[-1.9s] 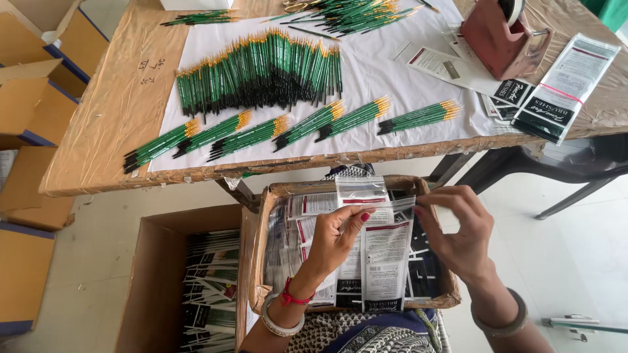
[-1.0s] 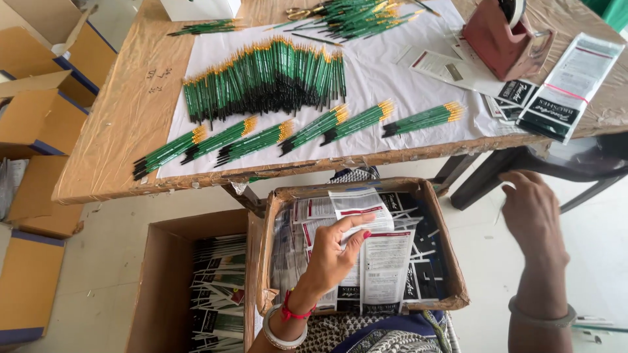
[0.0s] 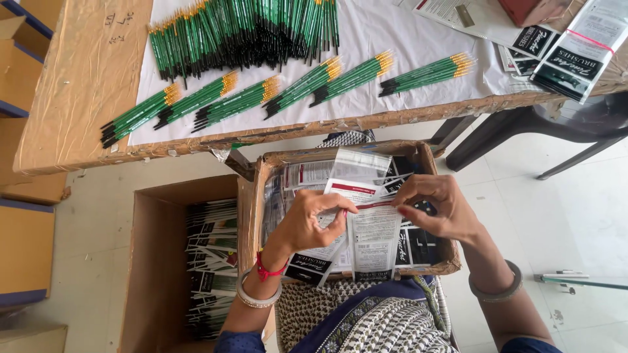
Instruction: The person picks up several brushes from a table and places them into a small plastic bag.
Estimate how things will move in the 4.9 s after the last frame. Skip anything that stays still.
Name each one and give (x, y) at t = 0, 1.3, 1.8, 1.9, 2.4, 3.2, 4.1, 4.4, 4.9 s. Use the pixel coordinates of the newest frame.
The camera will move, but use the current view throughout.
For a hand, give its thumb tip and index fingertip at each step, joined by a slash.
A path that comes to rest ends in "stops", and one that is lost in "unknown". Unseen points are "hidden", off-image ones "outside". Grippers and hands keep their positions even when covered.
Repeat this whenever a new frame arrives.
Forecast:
bunch of green paintbrushes: (426, 75) (426, 75) (426, 75) (426, 75) (405, 75) (486, 37) (366, 128) (343, 153) (362, 170)
printed plastic brush bag: (375, 240) (386, 216) stops
printed plastic brush bag: (339, 211) (349, 205) (352, 228) (352, 227) (345, 224) (346, 223) (350, 159) (346, 157) (374, 186)
left hand: (343, 216)/(354, 214) (364, 237)/(362, 220) (324, 209)/(323, 199) (325, 208)/(324, 198) (323, 208)/(320, 198) (325, 204)/(322, 197) (346, 176)/(346, 167) (344, 173)/(344, 161) (360, 198)/(357, 191)
right hand: (404, 210)/(397, 206) (371, 186)/(369, 195) (404, 148)/(398, 143) (411, 104)/(409, 87) (422, 79)/(421, 68) (479, 19)/(470, 45) (353, 91)/(342, 106) (368, 134)/(354, 103) (368, 224)/(364, 181)

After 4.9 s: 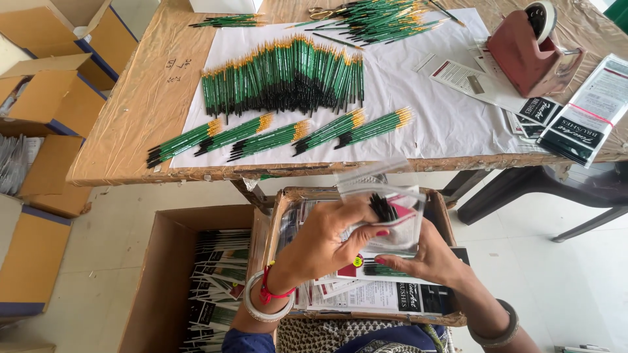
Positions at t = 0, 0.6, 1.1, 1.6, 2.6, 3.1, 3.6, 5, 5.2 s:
printed plastic brush bag: (392, 224) (398, 233) (391, 245) (385, 253) (378, 258) (377, 249) (380, 248) (375, 277) (375, 277)
printed plastic brush bag: hidden hidden (352, 272) (352, 274) (362, 230) (367, 208) (355, 217) (353, 220) (371, 241)
left hand: (381, 231)/(379, 224) (384, 219)/(377, 204) (376, 228)/(371, 194) (363, 228)/(377, 225) (378, 228)/(385, 209) (374, 237)/(385, 216) (364, 227)/(369, 216) (349, 236)/(355, 227) (382, 253)/(383, 222)
right hand: (383, 260)/(382, 220) (392, 256)/(388, 244) (389, 262)/(383, 264) (397, 258)/(387, 275) (380, 225)/(371, 206) (497, 182)/(495, 177) (410, 223)/(410, 222) (382, 250)/(374, 224) (398, 216)/(391, 230)

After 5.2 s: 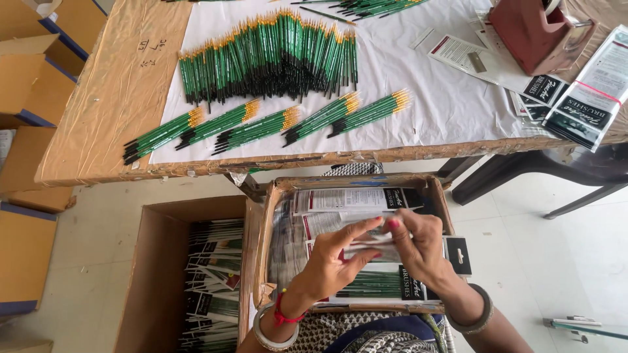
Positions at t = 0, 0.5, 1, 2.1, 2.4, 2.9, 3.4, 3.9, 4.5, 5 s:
bunch of green paintbrushes: (369, 113) (355, 121) (402, 109) hidden hidden hidden hidden hidden hidden hidden
printed plastic brush bag: (368, 238) (378, 264) (362, 227) (360, 197) (376, 277) stops
stack of printed plastic brush bags: (591, 90) (591, 90) (591, 90) (591, 90) (591, 90) (594, 76) (566, 168) (382, 241) (397, 216) (379, 224)
pink rubber band: (597, 91) (597, 91) (597, 91) (597, 91) (597, 91) (597, 91) (543, 199) (303, 152) hidden hidden
left hand: (381, 256)/(381, 223) (369, 269)/(364, 262) (352, 237)/(351, 235) (360, 208)/(353, 200) (411, 187)/(420, 171) (553, 133)/(566, 119) (519, 211)/(533, 179) (287, 152)/(287, 151) (214, 195)/(203, 179) (385, 213)/(380, 187)
right hand: (397, 213)/(389, 227) (362, 128)/(362, 95) (383, 133)/(391, 127) (367, 235)/(361, 218) (389, 226)/(391, 204) (567, 182)/(558, 175) (493, 231)/(482, 194) (425, 303)/(404, 246) (415, 274)/(388, 251) (389, 233)/(385, 212)

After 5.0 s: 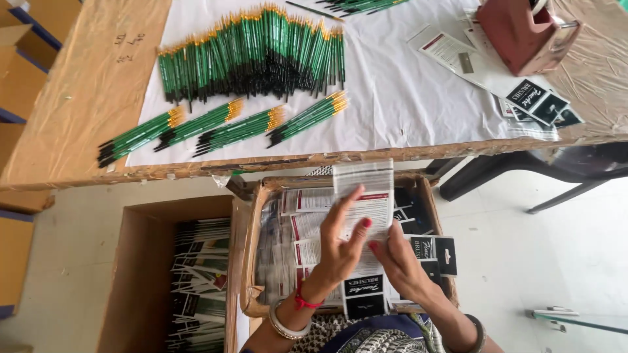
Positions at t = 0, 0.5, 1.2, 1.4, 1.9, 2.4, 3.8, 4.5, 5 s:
bunch of green paintbrushes: (308, 118) (308, 118) (317, 131) (328, 125) (411, 117) hidden hidden hidden hidden
bunch of green paintbrushes: (238, 130) (238, 130) (238, 130) (238, 130) (238, 130) (238, 130) (238, 130) (245, 136) (396, 82)
stack of printed plastic brush bags: (365, 235) (362, 248) (337, 232) (334, 230) (335, 218) (336, 215) (310, 231) (298, 219) (305, 220)
left hand: (374, 222)/(369, 195) (371, 256)/(366, 236) (346, 246)/(347, 237) (347, 244)/(347, 236) (340, 217)/(339, 183) (349, 217)/(335, 213) (341, 260)/(336, 240) (337, 258)/(338, 244) (336, 252)/(339, 243)
right hand: (379, 242)/(376, 219) (382, 218)/(384, 230) (337, 134)/(334, 128) (344, 130)/(347, 125) (419, 120)/(402, 160) (362, 147)/(348, 159) (339, 213)/(347, 224) (262, 147)/(267, 127) (392, 93)/(396, 116)

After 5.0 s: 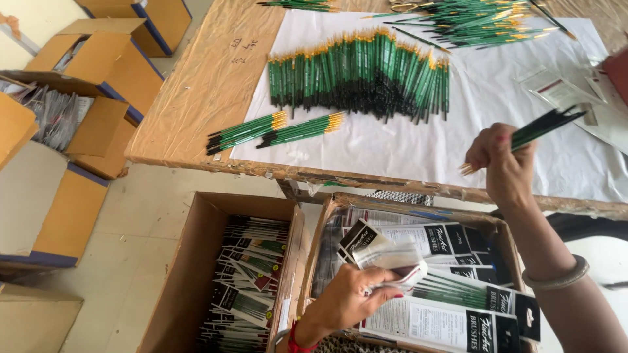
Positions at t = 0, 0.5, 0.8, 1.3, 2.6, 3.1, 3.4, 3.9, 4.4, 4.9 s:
bunch of green paintbrushes: (525, 135) (488, 251) (496, 263) hidden hidden hidden hidden hidden hidden hidden
bunch of green paintbrushes: (300, 130) (300, 130) (300, 130) (300, 130) (300, 130) (300, 130) (300, 130) (288, 135) (411, 137) (551, 253)
stack of printed plastic brush bags: (385, 257) (417, 220) (429, 234) (442, 237) (404, 215) (415, 276) (405, 275) (395, 272) (394, 274) (406, 265)
left hand: (397, 293)/(400, 284) (408, 261)/(421, 250) (425, 258)/(418, 251) (439, 267)/(432, 263) (406, 246)/(410, 214) (419, 271)/(423, 244) (404, 290)/(401, 270) (386, 285)/(388, 274) (383, 285)/(386, 275) (409, 263)/(417, 240)
right hand: (499, 141)/(491, 164) (454, 245)/(447, 250) (520, 205)/(490, 221) (425, 286)/(442, 265) (448, 297)/(450, 255) (447, 236)/(431, 236) (417, 242)/(420, 258) (298, 148)/(302, 127) (391, 148)/(403, 143) (510, 246)/(475, 257)

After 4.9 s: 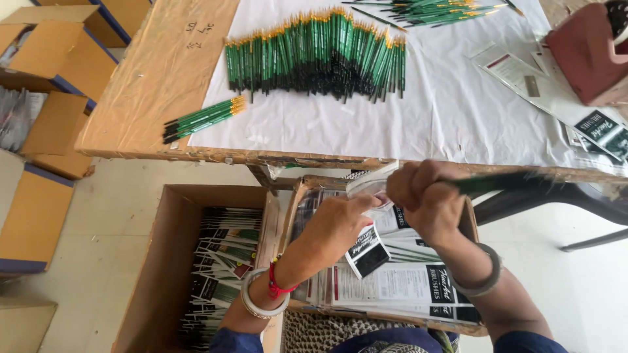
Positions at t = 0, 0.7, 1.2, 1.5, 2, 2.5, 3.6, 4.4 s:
bunch of green paintbrushes: (204, 119) (204, 119) (204, 119) (204, 119) (204, 119) (216, 112) (529, 100) hidden
stack of printed plastic brush bags: (370, 221) (392, 193) (390, 198) (344, 192) (362, 223) (353, 237) (392, 200) (412, 189)
left hand: (373, 220)/(379, 197) (383, 210)/(380, 204) (361, 213)/(365, 199) (356, 227)/(364, 202) (360, 249)/(360, 232) (351, 264)/(355, 257) (394, 230)/(396, 220) (407, 207)/(399, 203)
right hand: (445, 182)/(423, 201) (462, 201)/(474, 187) (433, 247)/(431, 232) (400, 226)/(395, 203) (368, 200)/(366, 218) (229, 123)/(226, 104) (527, 95)/(490, 132) (462, 204)/(473, 172)

